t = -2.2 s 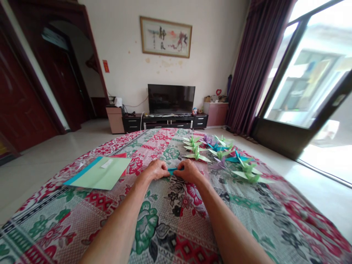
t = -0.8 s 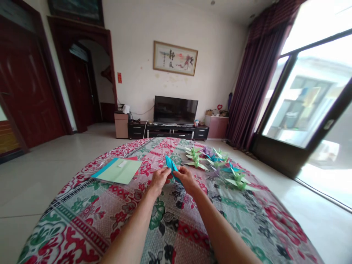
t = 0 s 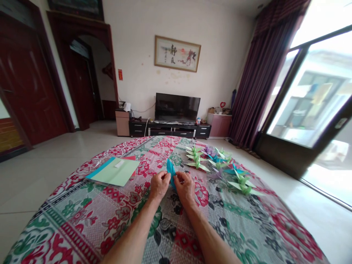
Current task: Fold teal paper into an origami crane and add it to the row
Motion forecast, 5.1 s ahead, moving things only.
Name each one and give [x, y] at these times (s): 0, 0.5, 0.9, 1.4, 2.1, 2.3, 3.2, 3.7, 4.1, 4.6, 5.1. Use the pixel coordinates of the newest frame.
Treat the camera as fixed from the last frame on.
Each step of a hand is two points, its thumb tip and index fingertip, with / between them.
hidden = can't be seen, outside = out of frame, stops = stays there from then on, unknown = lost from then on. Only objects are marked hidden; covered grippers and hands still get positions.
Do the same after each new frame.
left hand: [169, 173]/[170, 179] [169, 174]/[171, 179] [170, 174]/[171, 179] [169, 173]/[171, 177] [171, 174]/[174, 176] [174, 175]/[176, 173] stops

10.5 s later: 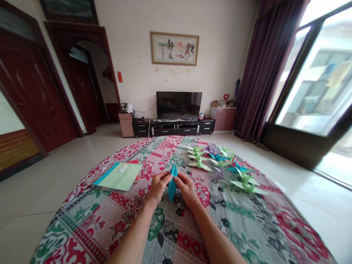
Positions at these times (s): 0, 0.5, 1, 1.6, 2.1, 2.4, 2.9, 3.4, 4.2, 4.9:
teal origami paper: [173, 183] [173, 185] [173, 187] [171, 190] [170, 192] [169, 192] [168, 194] [173, 184] stops
left hand: [172, 175]/[173, 173] [173, 175]/[174, 175] [172, 176]/[172, 177] [171, 176]/[171, 178] [170, 176]/[170, 178] [169, 174]/[168, 177] [167, 173]/[167, 177] [176, 184]/[178, 175] stops
right hand: [175, 178]/[173, 174] [175, 177]/[175, 175] [172, 180]/[173, 177] [171, 181]/[171, 178] [169, 184]/[170, 180] [168, 185]/[169, 182] [167, 187]/[168, 183] [175, 177]/[176, 176] [179, 175]/[178, 177] [178, 176]/[177, 175]

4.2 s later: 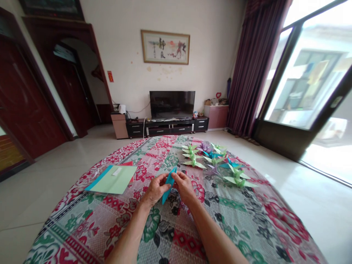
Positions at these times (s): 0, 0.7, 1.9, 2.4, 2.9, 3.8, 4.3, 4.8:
teal origami paper: [169, 184] [169, 184] [171, 185] [173, 186] [171, 183] [166, 178] [163, 181] [162, 184]
left hand: [172, 185]/[173, 174] [172, 185]/[172, 175] [174, 186]/[174, 179] [175, 189]/[176, 182] [172, 189]/[174, 179] [156, 174]/[153, 168] [163, 176]/[163, 179] [161, 174]/[159, 179]
right hand: [173, 174]/[172, 177] [173, 176]/[172, 174] [177, 172]/[176, 176] [180, 169]/[179, 173] [175, 174]/[174, 173] [172, 177]/[173, 172] [165, 184]/[163, 185] [163, 186]/[162, 188]

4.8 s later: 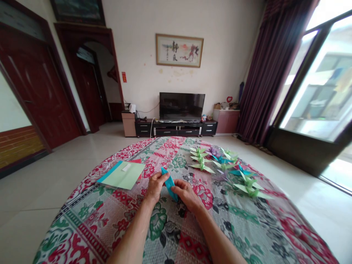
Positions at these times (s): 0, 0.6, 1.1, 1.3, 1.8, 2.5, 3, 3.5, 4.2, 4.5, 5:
teal origami paper: [170, 184] [173, 185] [174, 184] [174, 183] [173, 182] [174, 182] [174, 181] [175, 179] stops
left hand: [169, 174]/[168, 179] [171, 176]/[168, 167] [173, 178]/[170, 168] [173, 176]/[171, 170] [173, 178]/[172, 176] [174, 180]/[175, 174] [173, 178]/[172, 177] [173, 179]/[173, 175] [173, 180]/[173, 179] stops
right hand: [171, 186]/[170, 187] [174, 181]/[175, 182] [174, 181]/[175, 181] [175, 180]/[175, 181] [174, 182]/[175, 179] [174, 182]/[175, 179] [174, 182]/[177, 175] [176, 182]/[177, 177] stops

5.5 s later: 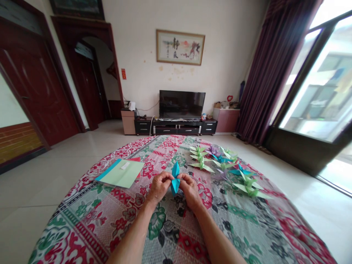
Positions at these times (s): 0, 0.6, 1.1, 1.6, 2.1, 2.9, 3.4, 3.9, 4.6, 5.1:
left hand: [172, 180]/[173, 180] [173, 179]/[173, 173] [176, 179]/[177, 174] [175, 180]/[176, 176] [174, 179]/[176, 175] [175, 181]/[177, 177] [175, 182]/[178, 179] [177, 181]/[178, 181] stops

